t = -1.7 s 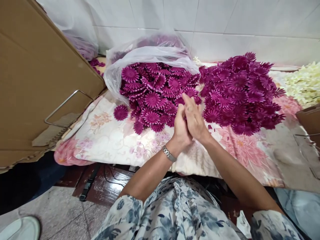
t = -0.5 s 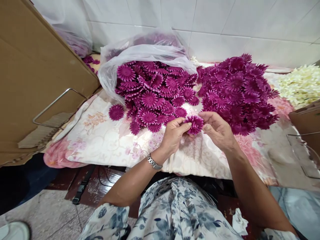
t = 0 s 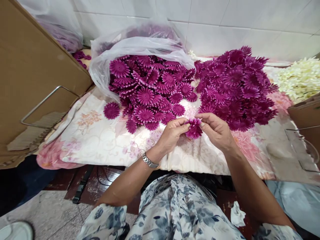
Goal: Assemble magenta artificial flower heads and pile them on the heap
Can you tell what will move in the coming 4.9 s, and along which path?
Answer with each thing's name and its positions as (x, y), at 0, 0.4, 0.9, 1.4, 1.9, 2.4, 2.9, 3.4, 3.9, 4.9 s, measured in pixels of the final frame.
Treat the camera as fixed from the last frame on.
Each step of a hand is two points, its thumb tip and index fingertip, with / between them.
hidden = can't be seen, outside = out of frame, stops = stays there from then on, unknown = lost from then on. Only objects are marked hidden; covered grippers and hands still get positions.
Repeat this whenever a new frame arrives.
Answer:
stack of magenta flower petals: (194, 129) (193, 129) (192, 121) (189, 123) (190, 125) (191, 125) (187, 121) (192, 127) (190, 124) (192, 128)
left hand: (195, 124)/(193, 126) (190, 120)/(193, 121) (199, 126)/(200, 114) (189, 117)/(189, 118) (188, 117)/(192, 119) (196, 121)/(194, 120) (191, 119)/(192, 115) (192, 121)/(196, 121) (190, 117)/(198, 117) (196, 120)/(198, 121)
right hand: (200, 124)/(196, 118) (197, 128)/(195, 123) (200, 120)/(199, 114) (191, 124)/(193, 122) (195, 123)/(194, 127) (197, 124)/(197, 126) (241, 114)/(241, 107) (194, 125)/(194, 127) (222, 118)/(224, 121) (195, 124)/(195, 128)

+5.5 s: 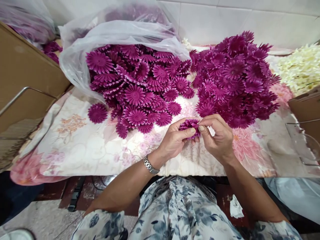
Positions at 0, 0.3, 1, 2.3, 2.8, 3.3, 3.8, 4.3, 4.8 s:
stack of magenta flower petals: (190, 129) (182, 126) (187, 130) (190, 129) (187, 129) (191, 129) (189, 129) (192, 129) (194, 127)
magenta petal layer: hidden (204, 123) (199, 129) (205, 126) (200, 128) hidden hidden hidden hidden
left hand: (200, 129)/(199, 122) (191, 126)/(191, 120) (201, 129)/(198, 130) (202, 132)/(198, 128) (197, 131)/(192, 133) (199, 130)/(195, 130) (189, 121)/(198, 118) (191, 122)/(194, 123) (193, 121)/(195, 122)
right hand: (200, 126)/(198, 128) (208, 123)/(207, 126) (200, 130)/(197, 123) (209, 124)/(210, 137) (204, 125)/(204, 135) (216, 122)/(215, 111) (226, 110)/(234, 96) (196, 125)/(195, 120) (191, 127)/(193, 119)

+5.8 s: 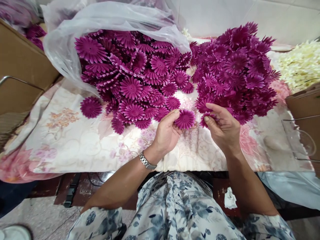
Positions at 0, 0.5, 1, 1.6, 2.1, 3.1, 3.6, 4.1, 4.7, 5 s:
stack of magenta flower petals: (185, 119) (187, 122) (187, 123) (193, 124) (192, 124) (186, 126) (190, 127) (186, 120) (185, 124) (190, 125)
magenta petal layer: (207, 119) (209, 122) (228, 120) hidden hidden hidden hidden hidden hidden hidden
left hand: (180, 111)/(182, 112) (186, 116)/(188, 113) (186, 115)/(187, 113) (189, 117)/(194, 116) (191, 117)/(193, 118) (193, 119)/(189, 120) (194, 122)/(192, 122) (188, 116)/(185, 115) (194, 118)/(189, 118) (193, 119)/(193, 118)
right hand: (206, 117)/(206, 105) (208, 119)/(208, 119) (227, 111)/(223, 125) (204, 116)/(213, 103) (199, 118)/(195, 112) (205, 120)/(195, 112) (200, 122)/(192, 113) (222, 114)/(214, 107) (213, 108)/(210, 106) (212, 112)/(216, 99)

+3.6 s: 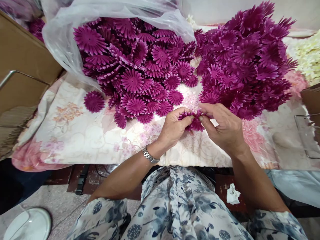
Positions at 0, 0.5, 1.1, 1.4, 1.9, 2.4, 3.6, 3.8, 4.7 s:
stack of magenta flower petals: (193, 121) (188, 114) (187, 118) (193, 119) (196, 120) (193, 118) (193, 116) (193, 116) (188, 117)
left hand: (197, 117)/(195, 116) (191, 110)/(187, 109) (197, 112)/(192, 112) (196, 114)/(196, 112) (202, 119)/(200, 111) (195, 116)/(192, 109) (187, 112)/(187, 106) (188, 114)/(188, 104) (186, 116)/(188, 105)
right hand: (203, 116)/(195, 107) (227, 108)/(219, 100) (218, 102)/(215, 99) (216, 106)/(221, 91) (202, 115)/(196, 108) (203, 115)/(201, 105) (206, 116)/(202, 119) (205, 116)/(202, 119) (234, 104)/(229, 97)

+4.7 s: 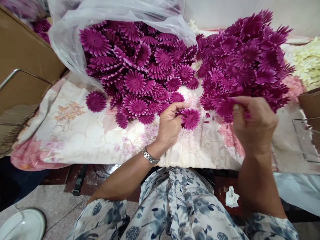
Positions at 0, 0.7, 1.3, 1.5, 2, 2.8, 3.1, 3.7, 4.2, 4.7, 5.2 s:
stack of magenta flower petals: (190, 119) (194, 121) (192, 122) (191, 120) (193, 125) (196, 124) (199, 126) (201, 122) (196, 122) stops
magenta petal layer: hidden hidden (202, 124) (216, 118) (218, 125) hidden hidden hidden hidden hidden hidden
left hand: (188, 117)/(189, 107) (187, 120)/(192, 108) (192, 119)/(194, 111) (191, 118)/(192, 111) (194, 123)/(198, 116) (199, 123)/(199, 114) (202, 122)/(198, 116) (208, 123)/(209, 117) (202, 122)/(202, 117) (199, 118)/(197, 114) (200, 118)/(200, 115)
right hand: (234, 106)/(230, 100) (232, 110)/(231, 102) (209, 121)/(202, 117) (217, 117)/(215, 113) (219, 113)/(224, 126) (255, 104)/(257, 91) (194, 127)/(199, 127) (202, 121)/(202, 118) (206, 119)/(199, 113) (226, 108)/(223, 101) (225, 106)/(228, 98)

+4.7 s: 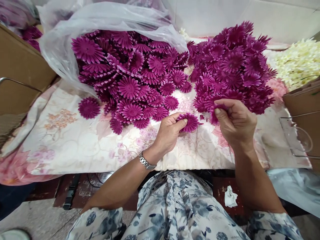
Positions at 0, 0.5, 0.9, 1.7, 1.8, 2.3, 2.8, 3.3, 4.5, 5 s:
stack of magenta flower petals: (188, 123) (190, 123) (193, 126) (189, 126) (191, 126) (194, 125) (215, 117) hidden hidden hidden
magenta flower head: hidden hidden hidden (215, 122) (219, 122) (223, 133) (233, 141) (215, 137) (204, 136) (206, 134)
left hand: (193, 121)/(190, 117) (193, 120)/(194, 117) (197, 124)/(196, 121) (190, 123)/(191, 121) (192, 123)/(192, 123) (205, 116)/(184, 134) unknown
right hand: (217, 110)/(214, 104) (216, 108)/(218, 100) (198, 121)/(194, 117) (213, 120)/(216, 118) (216, 120)/(219, 118) (220, 130)/(221, 127) (229, 137)/(230, 136) (217, 131)/(219, 140) (207, 132)/(209, 124) (212, 126)/(207, 126)

